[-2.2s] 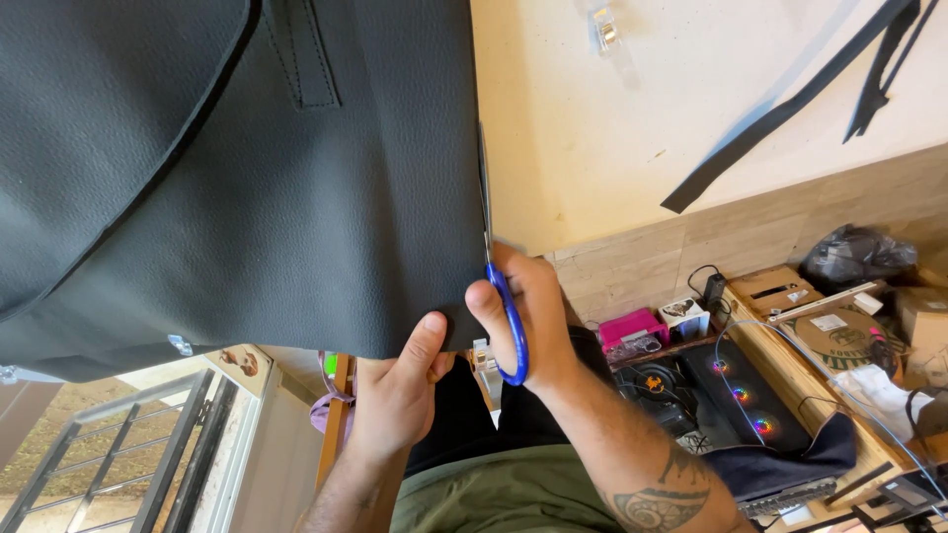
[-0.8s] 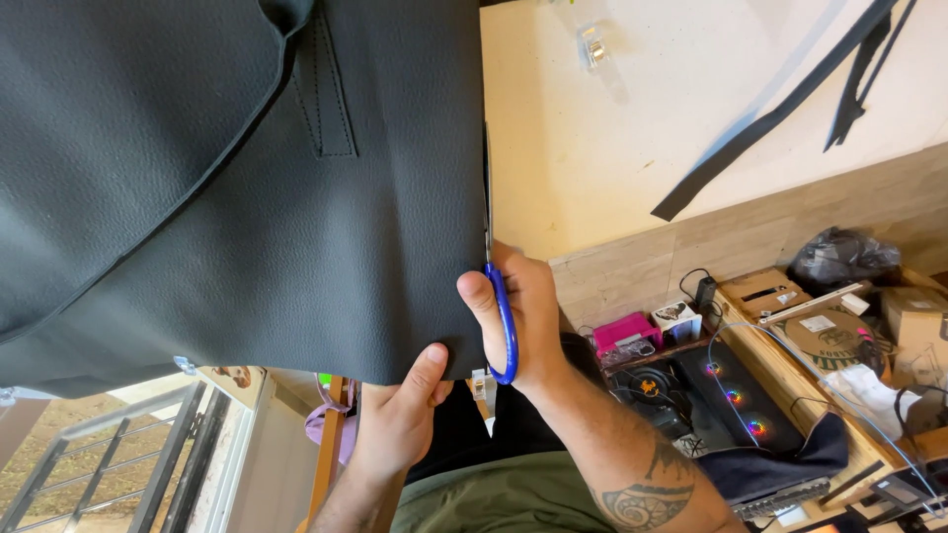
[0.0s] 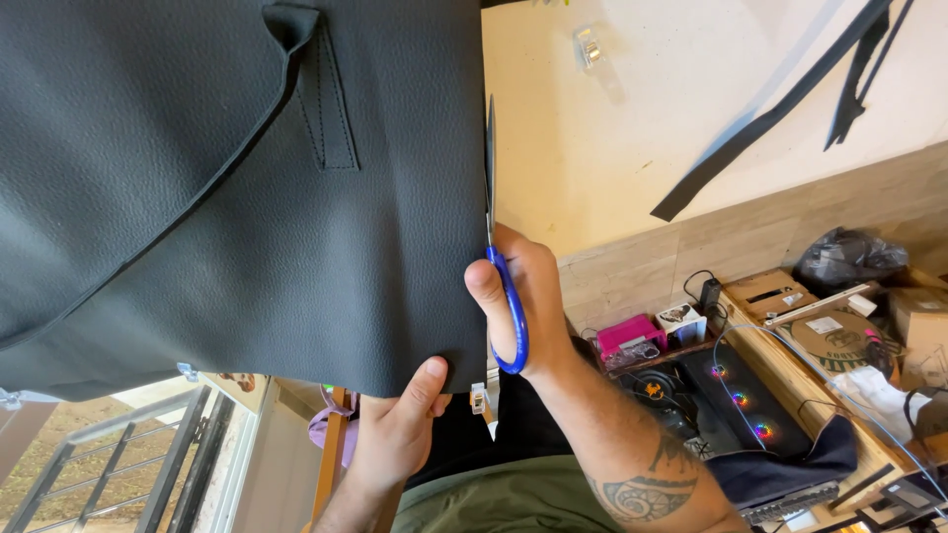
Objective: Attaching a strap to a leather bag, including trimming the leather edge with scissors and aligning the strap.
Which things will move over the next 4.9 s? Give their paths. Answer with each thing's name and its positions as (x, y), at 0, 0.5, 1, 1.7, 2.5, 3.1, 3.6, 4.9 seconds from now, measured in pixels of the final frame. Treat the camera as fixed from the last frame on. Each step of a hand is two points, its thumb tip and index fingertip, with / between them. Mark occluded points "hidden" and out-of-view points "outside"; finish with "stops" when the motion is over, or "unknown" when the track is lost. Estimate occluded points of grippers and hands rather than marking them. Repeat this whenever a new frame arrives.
black leather bag with straps: (230, 185) (229, 184) (226, 184) (223, 179) (224, 173) (218, 168) (80, 127) (207, 171)
blue-handled scissors: (492, 249) (491, 252) (491, 228) (493, 223) (496, 200) (494, 197) (481, 219) (477, 186)
left hand: (438, 361)/(429, 377) (436, 362)/(428, 397) (436, 366)/(429, 391) (436, 369)/(427, 410) (436, 370)/(431, 419) (433, 367)/(432, 415) (480, 278)/(446, 194) (443, 41)/outside
right hand: (479, 266)/(459, 265) (464, 270)/(476, 283) (472, 243)/(474, 261) (469, 239)/(475, 260) (473, 216)/(481, 242) (463, 205)/(485, 238) (448, 224)/(480, 250) (410, 234)/(492, 144)

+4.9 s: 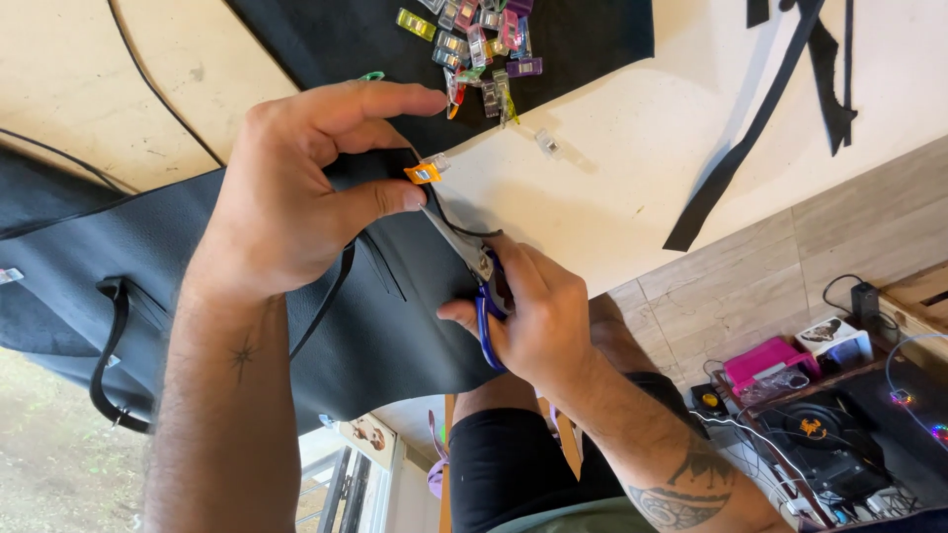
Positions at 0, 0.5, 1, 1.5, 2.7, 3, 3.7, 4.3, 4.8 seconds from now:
black leather bag with straps: (304, 303) (306, 303) (304, 301) (309, 298) (302, 307) (300, 309) (185, 310) (179, 295) (153, 295)
blue-handled scissors: (483, 269) (484, 274) (489, 272) (487, 274) (486, 278) (507, 280) (538, 96) (515, 269) (468, 250)
orange sewing clip: (425, 173) (425, 173) (425, 173) (425, 173) (425, 173) (425, 173) (428, 159) outside outside
left hand: (422, 198)/(436, 98) (434, 200)/(441, 106) (431, 198)/(441, 109) (431, 205)/(424, 122) (440, 208)/(430, 136) (434, 204)/(428, 127) (434, 192)/(429, 83) (424, 198)/(415, 83) (418, 199)/(398, 76)
right hand: (438, 313)/(490, 237) (447, 310)/(484, 251) (453, 322)/(488, 246) (443, 325)/(484, 241) (448, 309)/(480, 254) (480, 343)/(494, 259) (442, 148)/(481, 84) (486, 317)/(507, 240) (435, 300)/(464, 221)

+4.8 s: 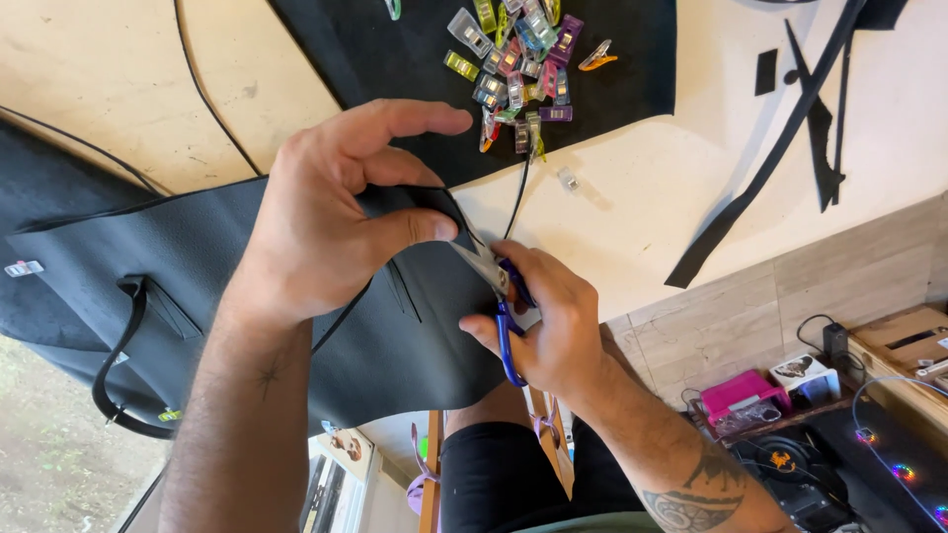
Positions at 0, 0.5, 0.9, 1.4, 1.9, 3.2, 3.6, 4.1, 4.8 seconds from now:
black leather bag with straps: (215, 303) (217, 303) (213, 294) (196, 293) (201, 293) (205, 292) (208, 292) (209, 292) (220, 294)
blue-handled scissors: (498, 277) (492, 261) (498, 266) (516, 272) (501, 272) (489, 258) (489, 260) (491, 261) (528, 252)
left hand: (464, 230)/(461, 121) (453, 236)/(468, 127) (460, 229)/(457, 121) (457, 219)/(448, 112) (460, 223)/(453, 114) (450, 232)/(457, 124) (458, 231)/(459, 127) (462, 228)/(460, 113) (466, 222)/(458, 92)
right hand: (465, 322)/(494, 249) (455, 304)/(486, 230) (465, 316)/(494, 238) (484, 325)/(511, 249) (466, 314)/(497, 239) (453, 305)/(479, 224) (451, 302)/(478, 234) (451, 296)/(482, 239) (492, 291)/(504, 244)

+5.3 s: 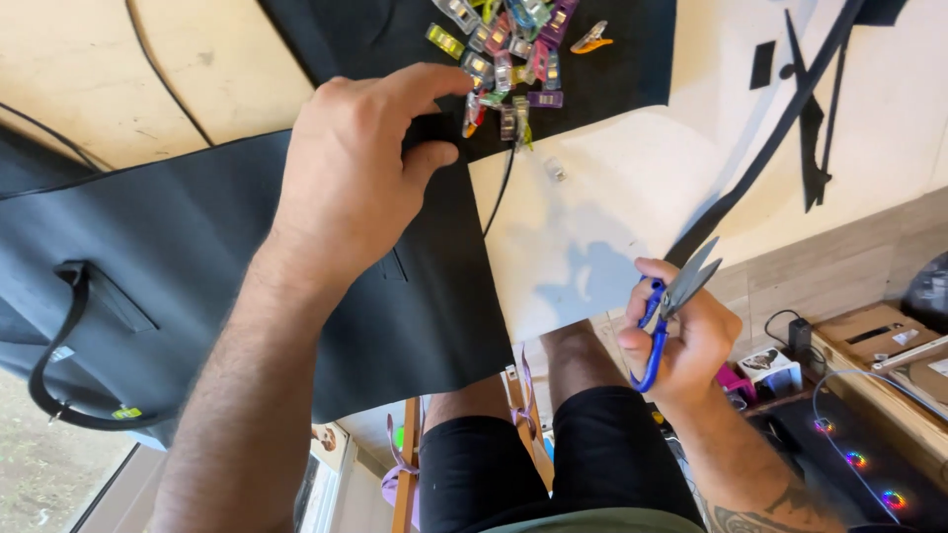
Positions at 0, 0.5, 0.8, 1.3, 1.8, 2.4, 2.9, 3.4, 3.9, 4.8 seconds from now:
black leather bag with straps: (230, 281) (253, 291) (253, 291) (253, 291) (253, 291) (253, 291) (253, 291) (253, 291) (253, 291) (232, 293)
blue-handled scissors: (662, 306) (731, 277) (777, 250) (918, 135) (910, 134) (918, 130) (918, 130) (918, 130) (918, 130) (900, 131)
thin black leather trimming: (504, 187) (504, 187) (504, 187) (504, 187) (504, 187) (559, 217) (691, 128) (707, 120) (712, 113) (712, 113)
left hand: (445, 154)/(463, 90) (493, 214)/(482, 188) (561, 250)/(534, 216) (533, 213)/(547, 201) (698, 377)/(711, 378) (500, 291)/(479, 249) (490, 265)/(463, 217) (483, 265)/(463, 213) (454, 216)/(461, 200) (440, 140)/(425, 116)
right hand: (626, 339)/(638, 268) (679, 291)/(751, 241) (733, 263)/(792, 217) (885, 169)/outside (888, 185)/(926, 157) (575, 210)/(573, 205) (752, 140)/(757, 137) (575, 152)/(588, 131) (811, 212)/(874, 177) (853, 207)/(909, 149)

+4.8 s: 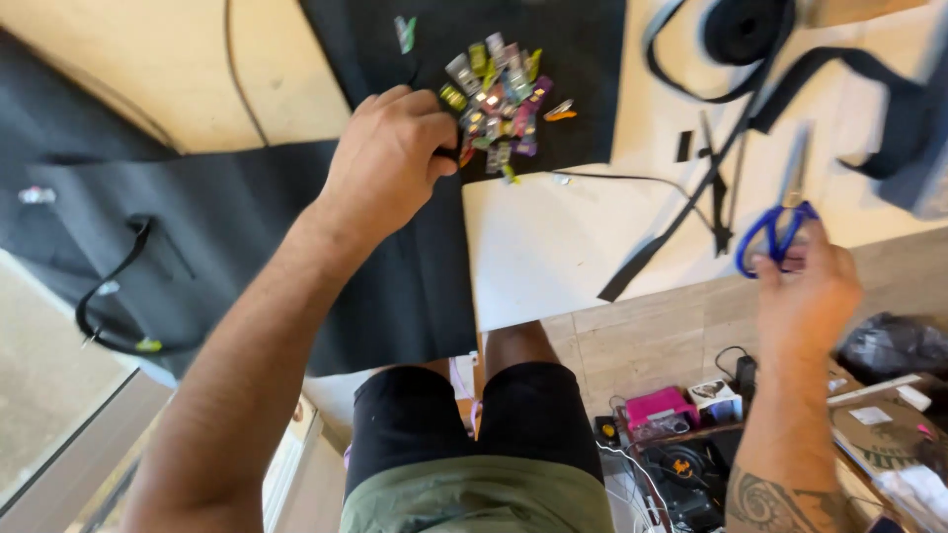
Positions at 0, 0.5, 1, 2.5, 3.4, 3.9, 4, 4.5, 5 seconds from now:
black leather bag with straps: (259, 264) (243, 259) (240, 262) (250, 260) (261, 262) stops
blue-handled scissors: (789, 207) (821, 257) (485, 290) (459, 278) (464, 283) (466, 278) (467, 275) (469, 271) (471, 267)
left hand: (448, 168)/(440, 150) (441, 201)/(433, 186) (429, 225)/(411, 219) (426, 220)/(404, 221) (433, 214)/(411, 200) (430, 216)/(415, 197) stops
right hand: (759, 258)/(799, 221) (765, 294)/(789, 249) (451, 342)/(488, 251) (421, 318)/(460, 247) (427, 300)/(460, 251) (428, 296)/(464, 243) (424, 295)/(463, 238) (428, 286)/(465, 243) (428, 283)/(466, 234)

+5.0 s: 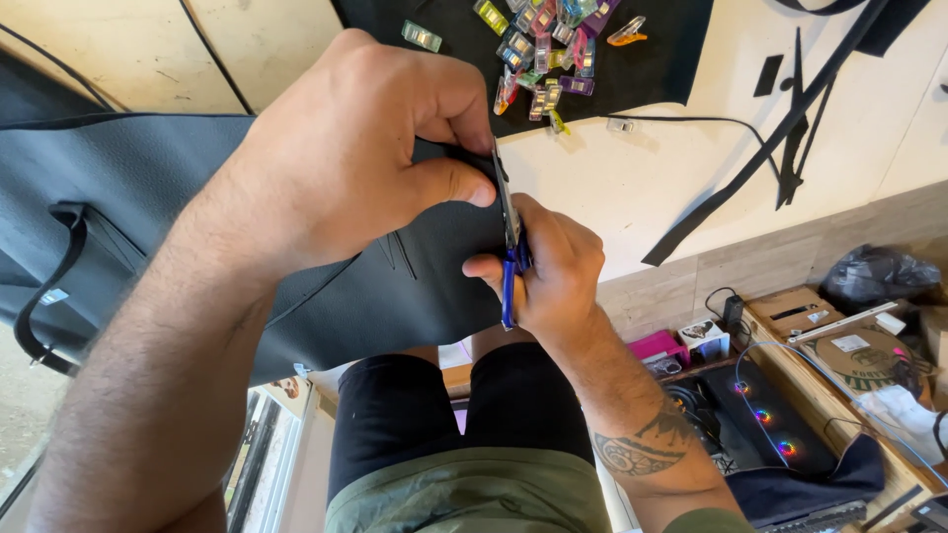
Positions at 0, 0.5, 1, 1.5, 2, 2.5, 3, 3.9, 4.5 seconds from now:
black leather bag with straps: (252, 249) (266, 246) (241, 232) (262, 252) stops
blue-handled scissors: (511, 244) (678, 205) (830, 123) (808, 132) stops
clear sewing clip: hidden hidden hidden (170, 402) (170, 402) (182, 392) (198, 385) (191, 384) hidden
left hand: (484, 194)/(470, 156) (483, 169)/(465, 126) (497, 105)/(457, 79) (488, 362)/(471, 380) (244, 434)/(235, 425) (182, 406)/(177, 395) (195, 380)/(199, 379) (193, 383)/(210, 385) (227, 394)/(249, 381)
right hand: (472, 271)/(508, 206) (625, 243)/(657, 175) (788, 163)/(889, 133) (538, 162)/(594, 105) (502, 332)/(518, 335) (606, 371)/(615, 394) (508, 462)/(519, 410) (308, 430)/(280, 397) (462, 366)/(461, 354)

